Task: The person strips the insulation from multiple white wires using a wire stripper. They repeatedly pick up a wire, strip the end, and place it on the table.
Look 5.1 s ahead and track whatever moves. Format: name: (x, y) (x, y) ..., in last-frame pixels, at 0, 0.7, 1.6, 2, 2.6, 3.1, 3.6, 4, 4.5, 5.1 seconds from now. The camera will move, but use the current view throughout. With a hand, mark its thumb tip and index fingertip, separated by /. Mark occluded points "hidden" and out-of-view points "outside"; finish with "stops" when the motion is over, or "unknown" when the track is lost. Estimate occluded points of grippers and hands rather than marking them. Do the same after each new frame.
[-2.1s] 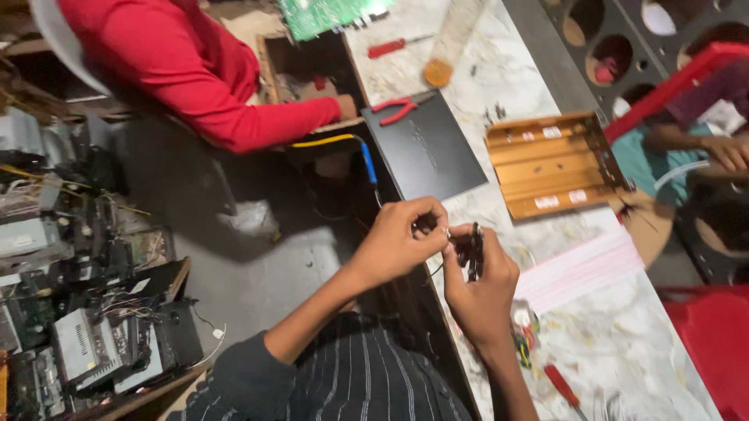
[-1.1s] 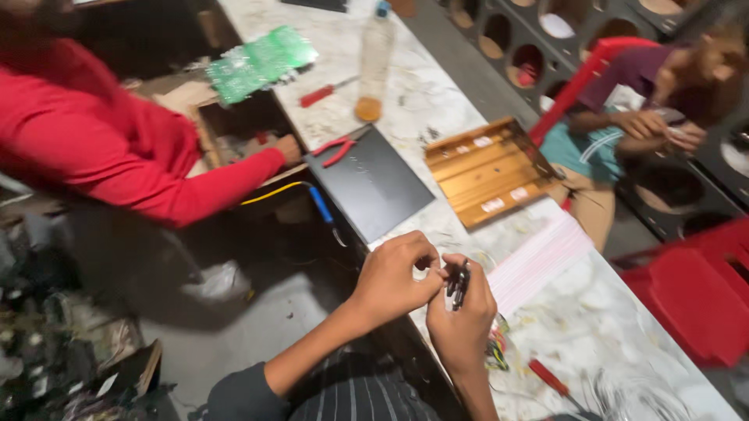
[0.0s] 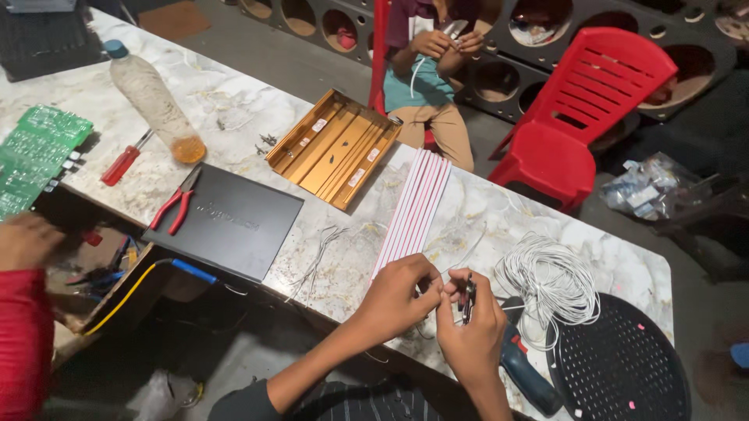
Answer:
black wire stripper with red and blue grips: (467, 301) (469, 300) (466, 318) (472, 291) (456, 270) (475, 255) (467, 262) (446, 276) (447, 278) (453, 278)
short white wire: (445, 289) (439, 283) (449, 293) (444, 263) (430, 256) (444, 243) (436, 251) (434, 251) (435, 253) (441, 254)
left hand: (441, 288)/(436, 286) (433, 285)/(431, 281) (446, 291)/(440, 291) (441, 254)/(442, 267) (424, 250)/(423, 259) (441, 253)/(437, 246) (434, 254)/(434, 249) (432, 254)/(429, 253) (435, 256)/(433, 255) (441, 255)/(439, 257)
right hand: (443, 294)/(456, 273) (435, 287)/(451, 276) (449, 300)/(461, 289) (446, 270)/(469, 266) (435, 255)/(439, 250) (453, 245)/(451, 244) (440, 259)/(445, 250) (429, 274)/(437, 268) (431, 273)/(438, 275) (438, 273)/(449, 284)

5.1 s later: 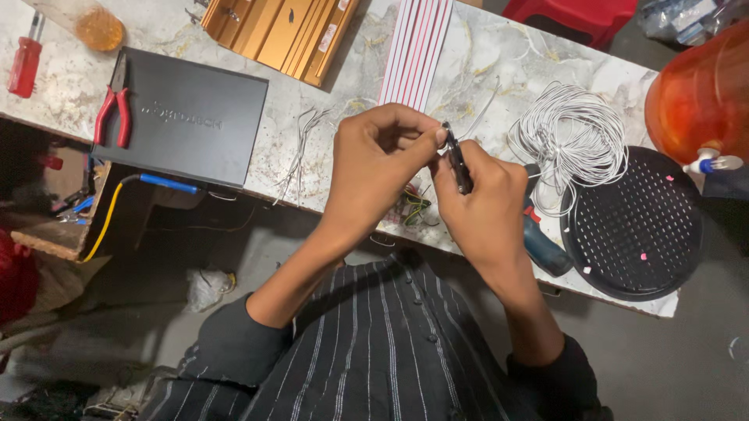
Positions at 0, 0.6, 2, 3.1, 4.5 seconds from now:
black wire stripper with red and blue grips: (458, 160) (463, 154) (489, 175) (492, 174) (538, 202)
short white wire: (440, 132) (430, 128) (447, 144) (448, 146) (344, 106)
left hand: (440, 133)/(438, 135) (457, 135)/(437, 144) (481, 144)/(475, 160) (479, 145)/(473, 162) (327, 103)/(320, 104)
right hand: (438, 156)/(453, 168) (448, 153)/(451, 161) (468, 166)/(471, 164) (468, 161)/(458, 157) (528, 178)/(517, 184)

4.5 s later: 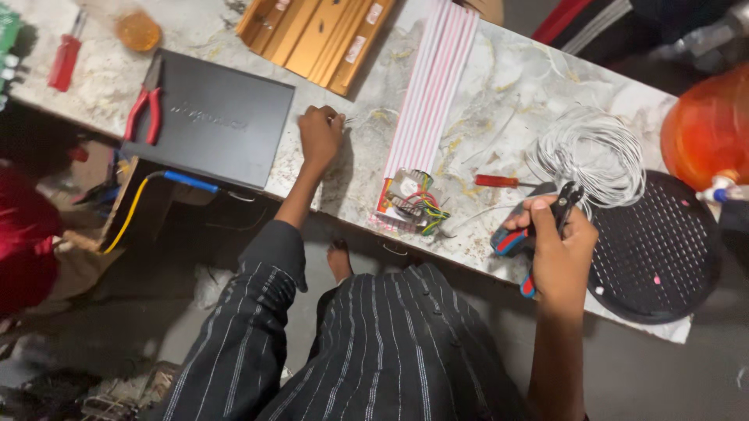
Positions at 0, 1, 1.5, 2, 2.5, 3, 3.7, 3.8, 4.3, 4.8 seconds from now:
black wire stripper with red and blue grips: (548, 225) (595, 253) (444, 189) (456, 194) (538, 227) (536, 228) (526, 236) (524, 237) (524, 242) (537, 250)
short white wire: (357, 117) (384, 125) stops
short white wire: hidden hidden (408, 180) (426, 206) (499, 223) (515, 201) (499, 211) (498, 213) (499, 216) (504, 228)
left hand: (341, 114)/(333, 114) (450, 149)/(452, 147) (405, 181)/(405, 177) (308, 125)/outside (531, 107)/(568, 24) (518, 201)/(512, 196) (495, 208)/(494, 207) (493, 210)/(491, 208) (493, 211)/(490, 203) (498, 226)/(493, 217)
right hand: (538, 201)/(527, 206) (595, 225)/(581, 227) (418, 192)/(419, 179) (429, 201)/(430, 193) (509, 219)/(510, 213) (518, 212)/(524, 214) (505, 222)/(513, 225) (501, 226)/(508, 225) (504, 232)/(515, 222) (517, 237)/(524, 226)

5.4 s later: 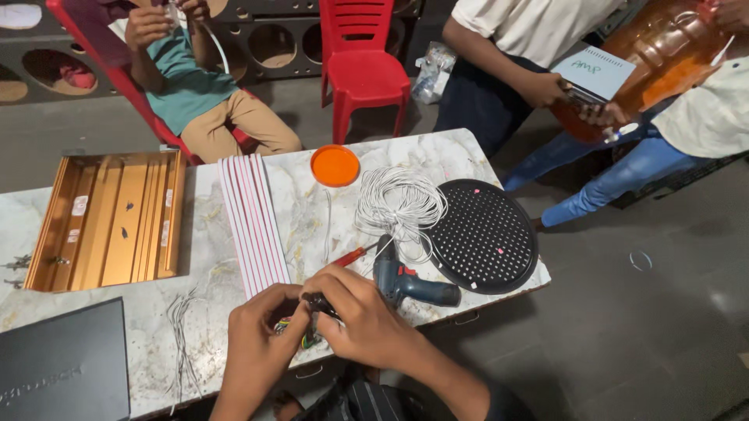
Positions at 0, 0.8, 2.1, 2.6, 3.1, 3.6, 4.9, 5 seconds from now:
black wire stripper with red and blue grips: (324, 306) (357, 333) (348, 275) (342, 296) (354, 318) (352, 312) (338, 257) (324, 272)
short white wire: (303, 301) (325, 305) (297, 279) (294, 287) (305, 304) (309, 293) (293, 269) (280, 270)
left hand: (308, 302)/(306, 294) (324, 317)/(323, 313) (293, 297)/(286, 285) (287, 293)/(286, 287) (298, 309)/(304, 311) (305, 304)/(306, 305) (283, 272)/(285, 268) (275, 267)/(275, 265)
right hand: (318, 313)/(311, 292) (334, 318)/(330, 312) (308, 282)/(323, 258) (307, 284)/(327, 269) (311, 301)/(338, 297) (317, 292)/(345, 300) (306, 266)/(310, 254) (302, 280)/(306, 271)

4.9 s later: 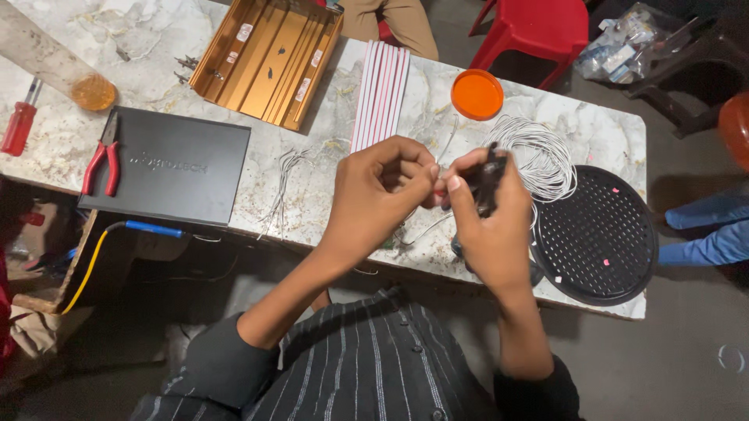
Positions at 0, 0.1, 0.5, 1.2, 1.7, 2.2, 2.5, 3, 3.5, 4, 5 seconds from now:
black wire stripper with red and blue grips: (487, 185) (463, 193) (443, 199) (439, 193) (428, 169) (456, 185) (445, 196) (451, 195) (457, 194) (477, 189) (505, 196)
short white wire: (438, 175) (430, 170) (411, 187) (409, 179) (410, 160) (399, 160) (402, 175) (409, 174) (414, 172) (452, 180) (475, 203)
left hand: (430, 173)/(430, 171) (428, 164)/(426, 163) (431, 175)/(424, 169) (427, 171)/(424, 164) (426, 159)/(415, 157) (415, 166)/(413, 166) (426, 181)/(427, 178) (422, 186)/(423, 181) (430, 184)/(432, 177) (473, 205)/(449, 203) (484, 205)/(478, 209)
right hand: (450, 178)/(459, 169) (438, 190)/(445, 183) (421, 198)/(432, 193) (421, 189)/(426, 184) (414, 183)/(416, 175) (435, 179)/(432, 163) (421, 194)/(426, 183) (431, 197)/(443, 195) (435, 188)/(444, 191) (464, 198)/(455, 191) (478, 180)/(468, 186)

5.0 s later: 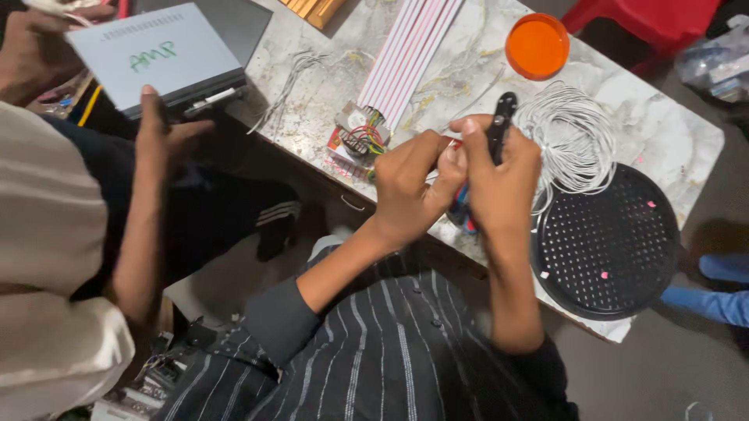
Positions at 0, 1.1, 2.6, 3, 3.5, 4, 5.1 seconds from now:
black wire stripper with red and blue grips: (491, 152) (507, 216) (551, 121) (498, 121) (475, 168) (479, 173) (466, 201)
short white wire: (452, 147) (323, 63) hidden hidden hidden hidden hidden
short white wire: hidden hidden (500, 94) (458, 99) (441, 140) (442, 148) (303, 74)
left hand: (454, 146)/(448, 151) (324, 65)/(317, 73) (490, 102)/(496, 91) (446, 96)/(451, 96) (437, 143)/(436, 135) (433, 156)/(430, 149) (305, 85)/(291, 85)
right hand: (467, 124)/(456, 130) (506, 189)/(495, 188) (523, 97)/(524, 97) (458, 106)/(468, 106) (441, 147)/(452, 144) (438, 160)/(449, 157) (436, 194)/(445, 190)

